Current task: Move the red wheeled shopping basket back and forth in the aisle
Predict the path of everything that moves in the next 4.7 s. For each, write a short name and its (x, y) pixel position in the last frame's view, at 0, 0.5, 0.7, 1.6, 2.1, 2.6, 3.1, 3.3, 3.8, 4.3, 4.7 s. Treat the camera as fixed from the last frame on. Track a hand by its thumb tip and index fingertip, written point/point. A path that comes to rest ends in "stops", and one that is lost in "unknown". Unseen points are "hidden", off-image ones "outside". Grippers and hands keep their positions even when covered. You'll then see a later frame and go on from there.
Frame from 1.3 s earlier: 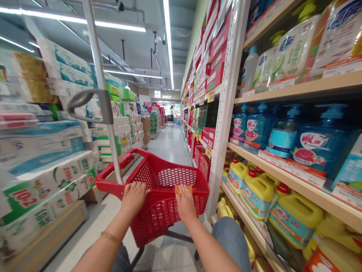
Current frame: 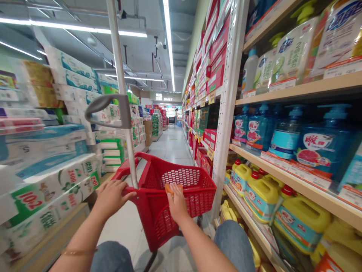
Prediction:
red wheeled shopping basket with flag pole: (164, 195) (164, 195) (163, 193) (159, 187) (162, 187) (163, 185) (162, 182) (162, 185) (169, 188) (175, 189) (173, 189)
small orange sponge: (173, 188) (174, 187) (174, 186) (170, 195) (171, 191) (168, 194) (172, 187) (176, 189) (175, 185) (171, 183) (179, 179)
left hand: (134, 193)/(126, 191) (139, 197)/(133, 196) (139, 197)/(129, 199) (152, 198)/(149, 195) (153, 202)/(153, 187) (162, 193)/(167, 185) (160, 176)/(163, 174) (148, 174)/(151, 170) (153, 181)/(154, 183) (160, 183)/(158, 191) (157, 185)/(153, 192)
right hand: (169, 194)/(169, 184) (172, 191)/(170, 182) (170, 190)/(170, 181) (166, 205)/(170, 188) (170, 197)/(165, 186) (162, 206)/(161, 190) (160, 197)/(162, 182) (170, 201)/(170, 186) (166, 195)/(167, 180) (163, 191)/(164, 179) (169, 182)/(172, 173)

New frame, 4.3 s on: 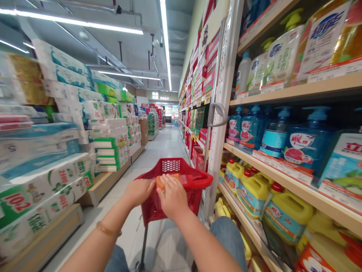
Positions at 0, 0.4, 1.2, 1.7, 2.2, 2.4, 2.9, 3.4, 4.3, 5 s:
red wheeled shopping basket with flag pole: (171, 187) (169, 187) (167, 186) (167, 185) (166, 184) (167, 185) (165, 187) (165, 191) (161, 196) (165, 195)
small orange sponge: (167, 181) (175, 177) (170, 179) (171, 181) (174, 182) (180, 180) (175, 187) (187, 183) (200, 179) (179, 189)
left hand: (156, 181)/(154, 189) (154, 182)/(149, 190) (160, 186)/(157, 195) (159, 184)/(162, 190) (162, 184)/(168, 185) (161, 183)/(167, 185) (168, 189)/(172, 185) (168, 187)/(171, 189) (165, 193)/(166, 198) (161, 195)/(161, 202)
right hand: (159, 189)/(160, 177) (165, 180)/(168, 171) (164, 185)/(164, 175) (164, 188)/(164, 178) (167, 188)/(167, 177) (175, 186)/(173, 177) (166, 194)/(167, 183) (176, 188)/(178, 180) (189, 182)/(191, 175) (171, 195)/(172, 186)

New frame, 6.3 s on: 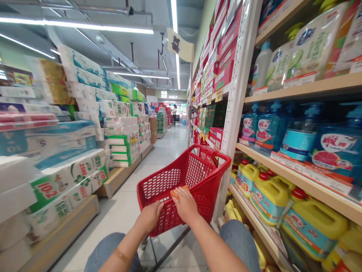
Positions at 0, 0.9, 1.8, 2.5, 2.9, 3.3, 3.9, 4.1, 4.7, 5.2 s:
red wheeled shopping basket with flag pole: (181, 190) (180, 189) (181, 186) (175, 186) (178, 187) (178, 187) (177, 187) (176, 187) (173, 186) (168, 188)
small orange sponge: (179, 193) (180, 197) (189, 204) (189, 201) (199, 201) (196, 206) (201, 206) (202, 205) (201, 206) (207, 204)
left hand: (162, 203)/(160, 211) (165, 215)/(164, 218) (163, 208)/(163, 207) (169, 207)/(168, 211) (173, 212)/(171, 214) (180, 216)/(178, 218) (183, 214)/(183, 211) (183, 207)/(181, 206) (181, 200)/(179, 199) (173, 195)/(169, 194)
right hand: (174, 198)/(173, 190) (173, 205)/(172, 197) (185, 214)/(182, 201) (183, 207)/(182, 198) (195, 206)/(195, 196) (192, 212)/(191, 200) (197, 214)/(195, 202) (197, 210)/(198, 198) (196, 212)/(197, 200) (202, 210)/(204, 198)

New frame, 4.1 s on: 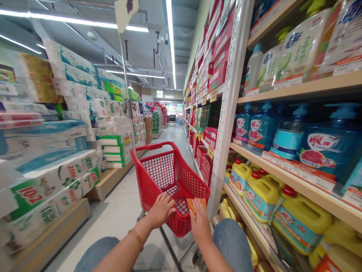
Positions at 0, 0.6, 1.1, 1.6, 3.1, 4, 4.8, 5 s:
red wheeled shopping basket with flag pole: (170, 188) (167, 187) (162, 190) (157, 194) (161, 195) (160, 197) (161, 192) (160, 191)
small orange sponge: (196, 206) (195, 207) (201, 205) (201, 199) (166, 189) (154, 189) (168, 183) (166, 185)
left hand: (176, 209)/(175, 208) (175, 201)/(173, 200) (167, 196)/(163, 196) (160, 195)/(157, 195) (156, 190)/(152, 193) (133, 194)/(125, 194) (138, 199)/(137, 193) (141, 196)/(134, 195)
right hand: (191, 212)/(192, 199) (190, 213)/(191, 201) (196, 211)/(198, 198) (195, 202)/(197, 191) (162, 195)/(162, 184) (152, 195)/(151, 183) (165, 185)/(164, 178) (162, 187)/(162, 178)

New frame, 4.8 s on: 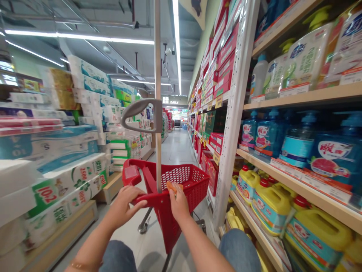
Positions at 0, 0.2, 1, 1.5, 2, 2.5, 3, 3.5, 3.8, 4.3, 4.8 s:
red wheeled shopping basket with flag pole: (167, 196) (166, 195) (165, 191) (164, 188) (165, 188) (171, 190) (174, 192) stops
small orange sponge: (174, 187) (172, 190) (172, 192) (177, 193) (176, 194) (178, 187) (173, 184) (180, 181) (189, 181) (185, 184) (183, 189)
left hand: (146, 203)/(145, 196) (149, 199)/(142, 198) (156, 198)/(157, 189) (151, 185)/(156, 178) (149, 178)/(152, 177) (154, 182)/(154, 184) (159, 186)/(156, 192) (161, 190)/(157, 196) (160, 193)/(156, 203) (169, 192)/(169, 203) (168, 192)/(174, 193)
right hand: (172, 190)/(171, 182) (169, 192)/(169, 183) (173, 195)/(168, 185) (172, 202)/(170, 188) (167, 203)/(169, 188) (169, 196)/(171, 182) (165, 192)/(166, 180) (170, 186)/(172, 178) (184, 186)/(184, 177) (181, 193)/(179, 182) (178, 198)/(176, 186)

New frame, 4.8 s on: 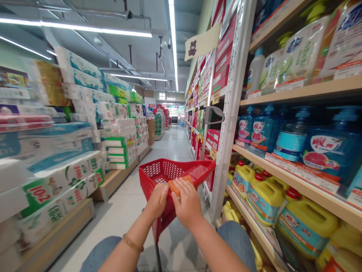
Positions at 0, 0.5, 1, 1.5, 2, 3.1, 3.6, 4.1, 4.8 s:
red wheeled shopping basket with flag pole: (171, 188) (170, 187) (169, 190) (168, 196) (169, 197) (173, 196) (177, 191) (180, 190) (179, 189)
small orange sponge: (180, 184) (183, 186) (196, 182) (198, 185) (205, 181) (193, 183) (181, 192) (173, 204) (188, 205)
left hand: (166, 188)/(171, 189) (174, 189)/(176, 190) (178, 191)/(176, 187) (171, 193)/(171, 192) (161, 197)/(160, 203) (146, 206)/(142, 213) (151, 211)/(148, 219) (159, 221)/(162, 221) (158, 212)/(159, 210)
right hand: (175, 193)/(173, 181) (173, 193)/(174, 182) (187, 186)/(187, 182) (186, 190)/(188, 181) (197, 185)/(198, 178) (188, 187)/(188, 180) (176, 196)/(174, 188) (170, 212)/(167, 202) (183, 212)/(180, 202)

